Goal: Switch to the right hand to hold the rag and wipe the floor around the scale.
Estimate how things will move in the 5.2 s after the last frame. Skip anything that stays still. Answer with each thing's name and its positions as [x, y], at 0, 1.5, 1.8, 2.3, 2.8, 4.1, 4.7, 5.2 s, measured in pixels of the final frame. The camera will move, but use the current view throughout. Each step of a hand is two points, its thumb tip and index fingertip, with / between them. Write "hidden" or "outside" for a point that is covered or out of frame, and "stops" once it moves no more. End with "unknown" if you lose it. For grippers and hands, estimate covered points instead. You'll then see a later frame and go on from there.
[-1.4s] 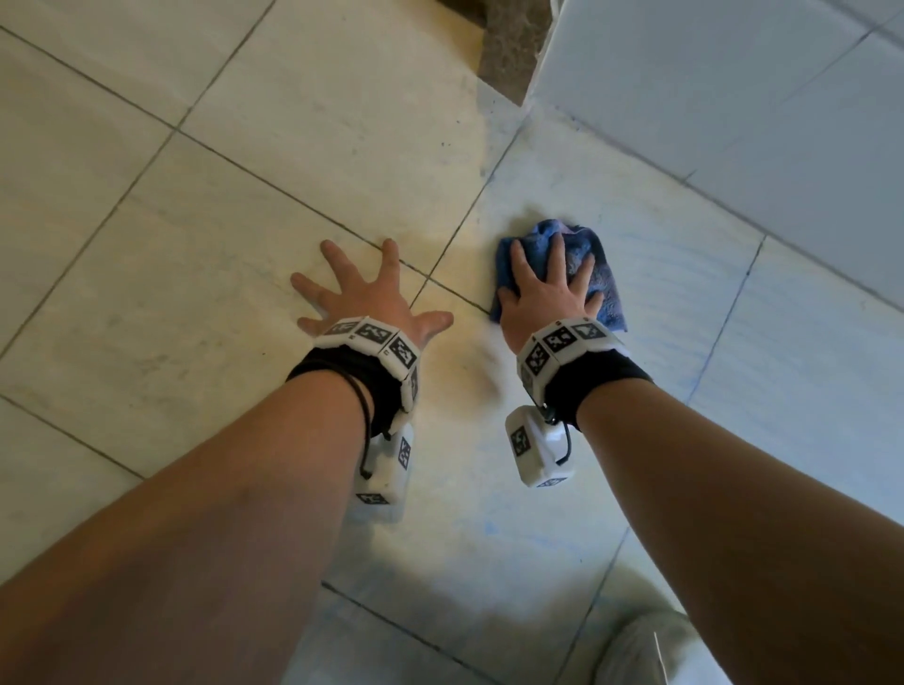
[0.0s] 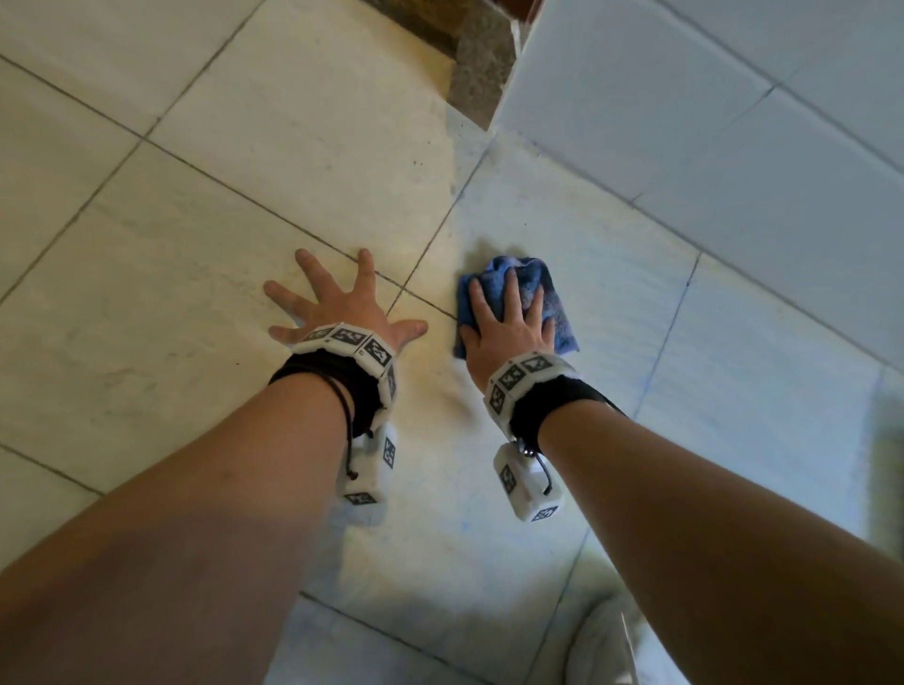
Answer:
blue cleaning rag: [514, 305] [505, 371] [505, 372] [539, 351] [574, 310] [547, 355] [593, 322] [582, 334]
left hand: [427, 322]/[363, 248] [423, 332]/[379, 272] [423, 330]/[377, 272] [462, 323]/[412, 264] [498, 306]/[443, 235] [481, 309]/[441, 246] stops
right hand: [460, 322]/[473, 276] [450, 392]/[461, 338] [451, 393]/[461, 339] [487, 370]/[497, 316] [520, 319]/[531, 274] [493, 368]/[504, 320] [542, 329]/[551, 286] [535, 345]/[542, 301]

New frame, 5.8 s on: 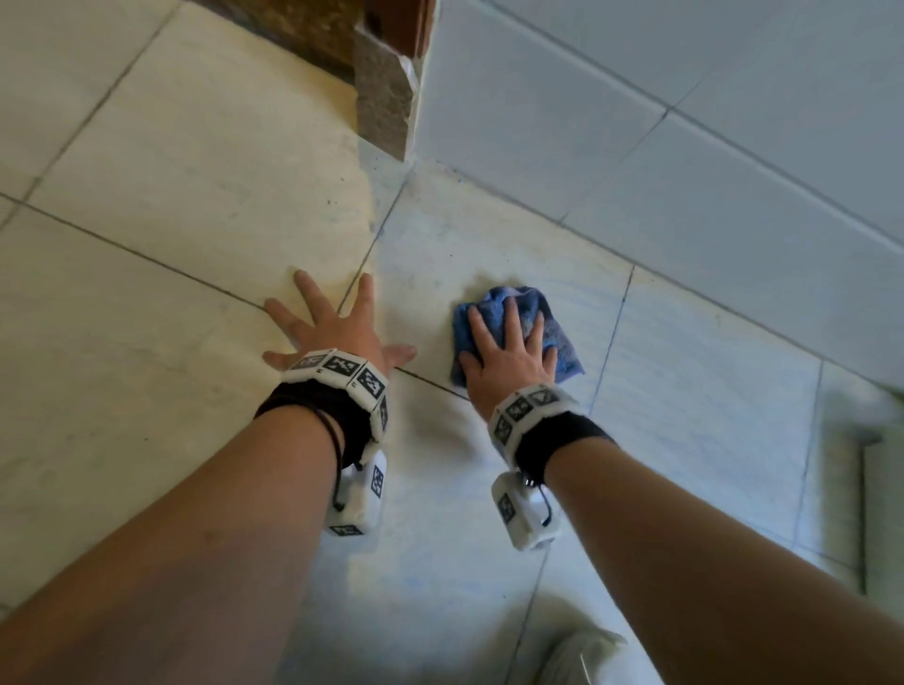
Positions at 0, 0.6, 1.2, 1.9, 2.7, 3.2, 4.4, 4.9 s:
blue cleaning rag: [514, 336] [498, 349] [452, 437] [470, 420] [616, 305] [585, 314] [523, 355] [505, 397]
left hand: [416, 345]/[366, 274] [415, 347]/[367, 273] [372, 408]/[319, 336] [375, 409]/[313, 333] [429, 359]/[359, 298] [430, 362]/[360, 301] [426, 366]/[368, 304] [379, 407]/[347, 345]
right hand: [463, 348]/[472, 303] [447, 365]/[464, 315] [394, 462]/[410, 402] [417, 442]/[422, 388] [574, 308]/[592, 275] [545, 323]/[555, 293] [472, 375]/[483, 326] [444, 408]/[477, 359]

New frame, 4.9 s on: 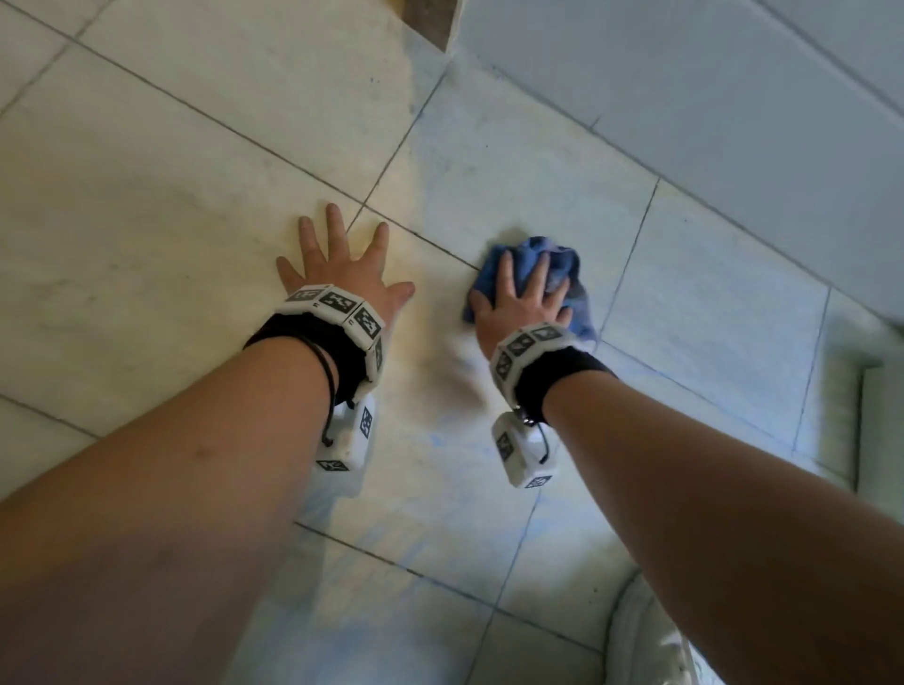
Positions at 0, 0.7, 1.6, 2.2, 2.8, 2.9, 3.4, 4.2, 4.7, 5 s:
blue cleaning rag: [531, 285] [538, 327] [523, 330] [527, 326] [628, 329] [672, 324] [616, 329] [654, 346] [631, 357] [696, 357]
left hand: [411, 281]/[381, 222] [379, 286]/[341, 223] [375, 287]/[335, 232] [378, 308]/[319, 241] [493, 301]/[461, 246] [517, 302]/[489, 246] [545, 303]/[516, 244] [526, 309]/[504, 253] stops
right hand: [472, 292]/[505, 251] [482, 341]/[503, 295] [456, 342]/[489, 295] [457, 349]/[487, 293] [578, 341]/[590, 296] [624, 332]/[640, 292] [559, 342]/[573, 296] [602, 351]/[624, 310] [573, 370]/[596, 321] [639, 357]/[669, 320]

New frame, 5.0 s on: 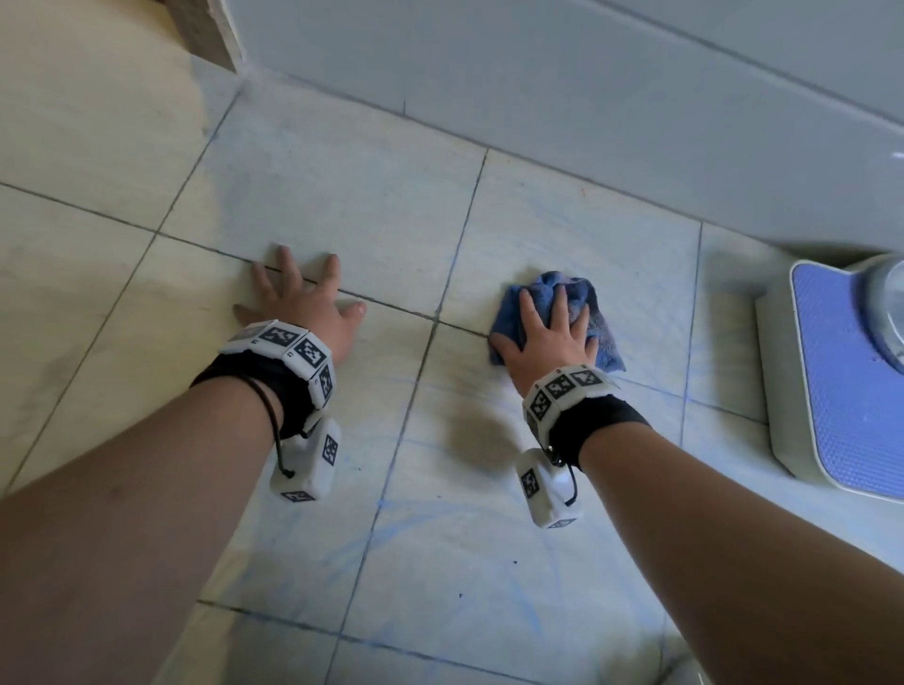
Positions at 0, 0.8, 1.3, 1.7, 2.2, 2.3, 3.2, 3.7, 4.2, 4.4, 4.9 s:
blue cleaning rag: [554, 321] [543, 308] [475, 300] [530, 271] [505, 248] [507, 246] [571, 224] [567, 243] [516, 263] [516, 264] [478, 319]
left hand: [361, 302]/[333, 257] [380, 295]/[350, 248] [395, 274]/[363, 224] [402, 271]/[366, 217] [411, 264]/[365, 204] [416, 260]/[366, 199] [421, 252]/[367, 191] [424, 254]/[366, 191] [413, 258]/[371, 205] [404, 277]/[371, 224] [382, 295]/[360, 241]
right hand: [492, 332]/[523, 288] [486, 315]/[506, 275] [426, 323]/[419, 278] [477, 281]/[486, 240] [459, 262]/[463, 220] [459, 262]/[463, 220] [529, 229]/[543, 200] [524, 253]/[535, 220] [462, 279]/[471, 239] [465, 278]/[473, 236] [425, 334]/[436, 288]

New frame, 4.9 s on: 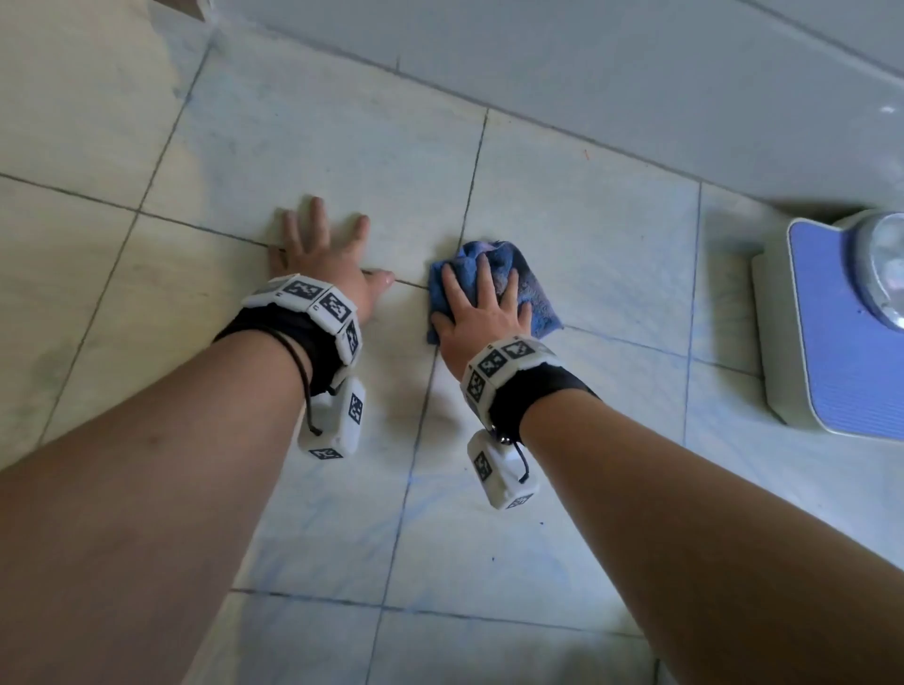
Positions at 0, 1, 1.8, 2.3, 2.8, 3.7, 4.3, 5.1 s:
blue cleaning rag: [490, 292] [492, 336] [425, 318] [612, 309] [653, 308] [647, 280] [649, 246] [486, 323]
left hand: [390, 272]/[361, 215] [267, 289]/[230, 235] [310, 292]/[251, 238] [428, 282]/[398, 233] [541, 276]/[514, 223] [547, 270]/[525, 215] [548, 274]/[530, 219] [368, 313]/[351, 262]
right hand: [437, 310]/[445, 262] [438, 348]/[462, 301] [365, 346]/[372, 289] [566, 316]/[577, 276] [607, 312]/[621, 272] [600, 279]/[620, 244] [603, 248]/[623, 216] [426, 350]/[432, 296]

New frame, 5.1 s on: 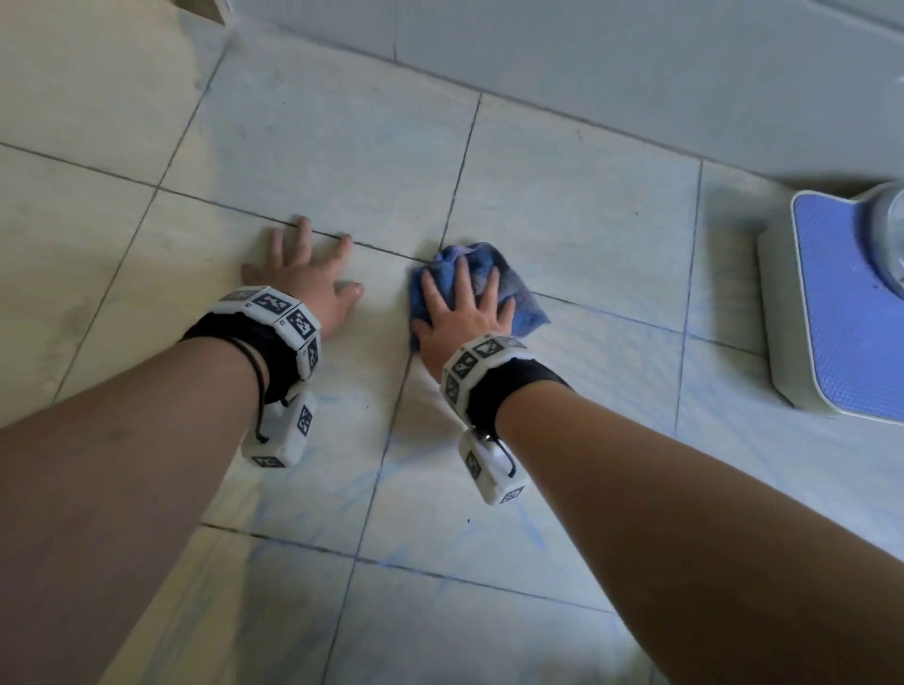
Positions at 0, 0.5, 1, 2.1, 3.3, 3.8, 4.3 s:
blue cleaning rag: [473, 294] [640, 334] [515, 324] [523, 310] [714, 392] [535, 343] [683, 397]
left hand: [359, 282]/[346, 236] [429, 310]/[414, 257] [423, 310]/[411, 258] [412, 287]/[395, 240] [526, 302]/[520, 251] [452, 303]/[442, 250] [498, 312]/[493, 261]
right hand: [413, 318]/[422, 268] [591, 334]/[611, 297] [466, 346]/[468, 299] [462, 328]/[478, 279] [672, 375]/[701, 348] [475, 352]/[495, 304] [634, 382]/[663, 350]

